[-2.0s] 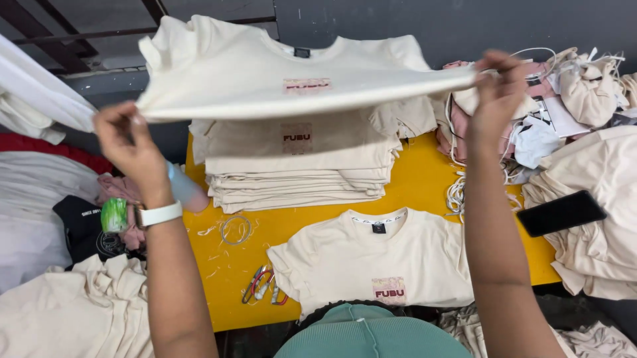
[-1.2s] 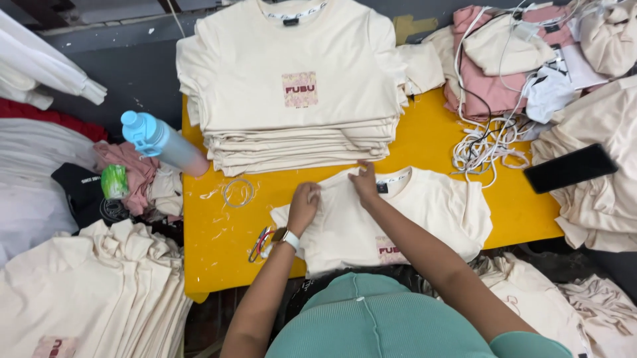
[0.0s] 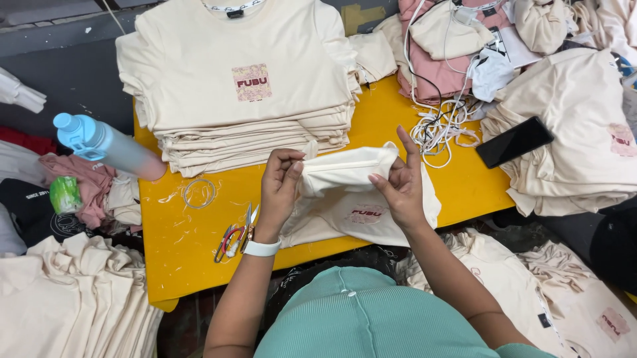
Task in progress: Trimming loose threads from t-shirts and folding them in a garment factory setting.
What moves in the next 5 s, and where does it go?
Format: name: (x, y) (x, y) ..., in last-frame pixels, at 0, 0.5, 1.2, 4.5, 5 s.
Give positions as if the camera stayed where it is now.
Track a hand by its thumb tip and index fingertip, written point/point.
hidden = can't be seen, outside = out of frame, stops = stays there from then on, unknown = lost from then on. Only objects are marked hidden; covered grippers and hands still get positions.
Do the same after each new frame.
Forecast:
cream FUBU t-shirt: (353, 197) (343, 200) (353, 182) (363, 188) (363, 188)
left hand: (296, 159)/(299, 153) (272, 158)/(269, 150) (294, 153)/(295, 152) unknown
right hand: (374, 176)/(405, 132) (381, 161)/(382, 151) (422, 136)/(425, 145) unknown

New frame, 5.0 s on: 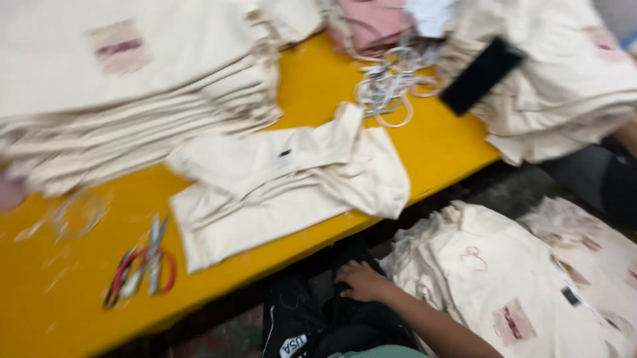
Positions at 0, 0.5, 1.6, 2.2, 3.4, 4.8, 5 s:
cream FUBU t-shirt: (289, 184) (288, 192) (290, 188) (292, 187) (294, 197) stops
small white cloth with pink strip: hidden hidden hidden (433, 62) (330, 149) stops
left hand: outside (281, 233)/(279, 211) (284, 208)/(269, 183) (289, 203)/(274, 175) (286, 209)/(272, 184) stops
right hand: (342, 302)/(336, 291) (299, 183)/(288, 169) (355, 130)/(346, 124) (423, 74)/(424, 78) (309, 181)/(307, 181) (307, 180)/(307, 185) (303, 180)/(301, 182)

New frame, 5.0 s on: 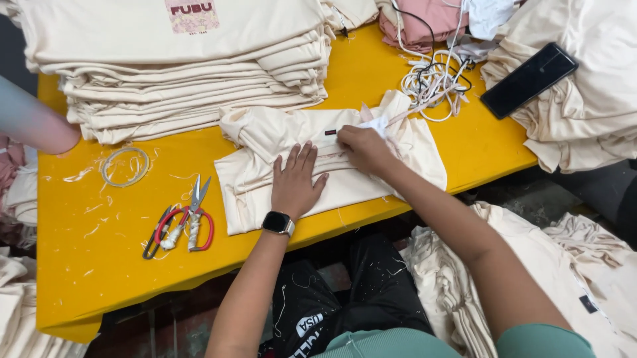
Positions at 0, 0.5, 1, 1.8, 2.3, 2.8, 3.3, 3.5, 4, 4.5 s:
cream FUBU t-shirt: (333, 167) (328, 164) (329, 166) (331, 165) (333, 166) (331, 162) (332, 155) stops
small white cloth with pink strip: (374, 127) (375, 133) (384, 126) (376, 130) (376, 125) (425, 96) stops
right hand: (346, 149)/(345, 150) (348, 149)/(348, 152) (355, 147)/(355, 149) (349, 150)/(349, 153) (360, 145)/(357, 149) (559, 17)/(566, 5) outside outside (633, 188)/outside outside

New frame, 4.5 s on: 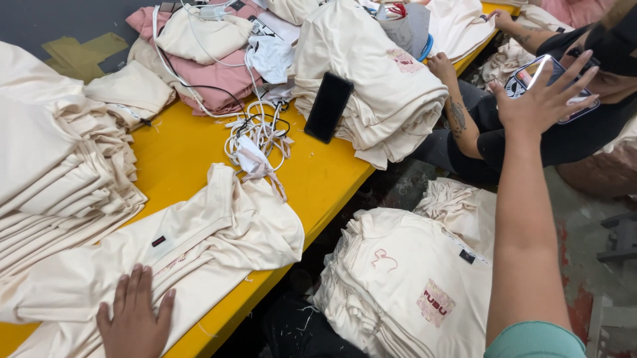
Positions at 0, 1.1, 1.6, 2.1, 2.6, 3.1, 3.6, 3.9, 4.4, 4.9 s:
small white cloth with pink strip: (252, 158) (252, 158) (252, 158) (250, 136) (156, 245) (164, 243) (199, 213) (143, 253) (184, 228) (237, 74)
left hand: (170, 291)/(146, 267) (169, 292)/(146, 270) (153, 290)/(139, 277) (152, 292)/(139, 280) (150, 296)/(137, 282) (152, 294)/(139, 280) (151, 293)/(137, 281) stops
right hand: (490, 78)/(556, 54) (361, 184)/(370, 172) (271, 164)/(273, 153) (255, 130)/(260, 130) (181, 253)/(176, 258) (191, 246)/(186, 254) (214, 204)/(213, 211) (179, 252)/(169, 260) (222, 210)/(211, 216) (151, 239)/(146, 231)

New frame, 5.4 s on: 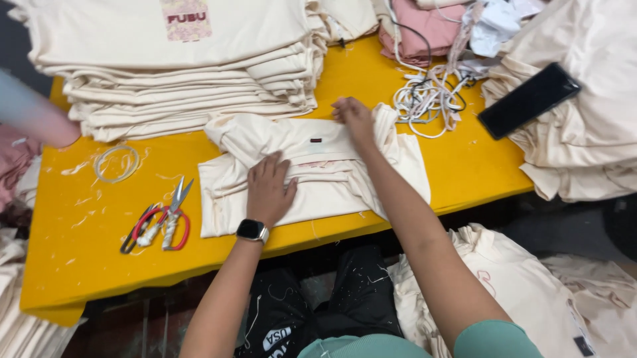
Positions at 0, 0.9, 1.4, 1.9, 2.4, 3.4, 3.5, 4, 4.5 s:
right hand: (339, 99)/(335, 104) (493, 117)/(527, 100) (492, 144)/(528, 134) (515, 155)/(557, 151) (516, 157)/(561, 155) (521, 159)/(555, 155) stops

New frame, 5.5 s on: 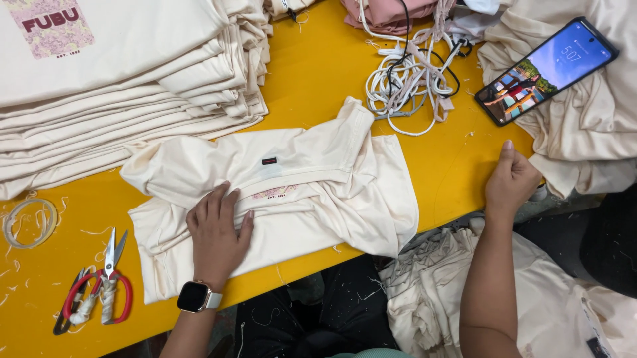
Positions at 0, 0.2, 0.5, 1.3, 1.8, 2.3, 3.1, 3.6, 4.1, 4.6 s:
cream FUBU t-shirt: (273, 197) (273, 197) (272, 197) (275, 202) (273, 204) (276, 206) (267, 209) (259, 215) (258, 211) (258, 224)
left hand: (249, 214)/(237, 194) (249, 215)/(237, 194) (249, 215)/(237, 194) (219, 215)/(219, 198) (230, 220)/(218, 207) (192, 220)/(190, 202) (167, 234)/(169, 227) (164, 234)/(165, 228) (165, 227)/(163, 226) (296, 248)/(299, 241)
right hand: (511, 143)/(511, 179) (509, 143)/(509, 179) (508, 143)/(508, 179) (494, 148)/(495, 173) (330, 180)/(326, 169) (351, 168)/(349, 153) (359, 173)/(356, 166) (340, 195)/(337, 181) (326, 207)/(328, 197) (319, 237)/(324, 230)

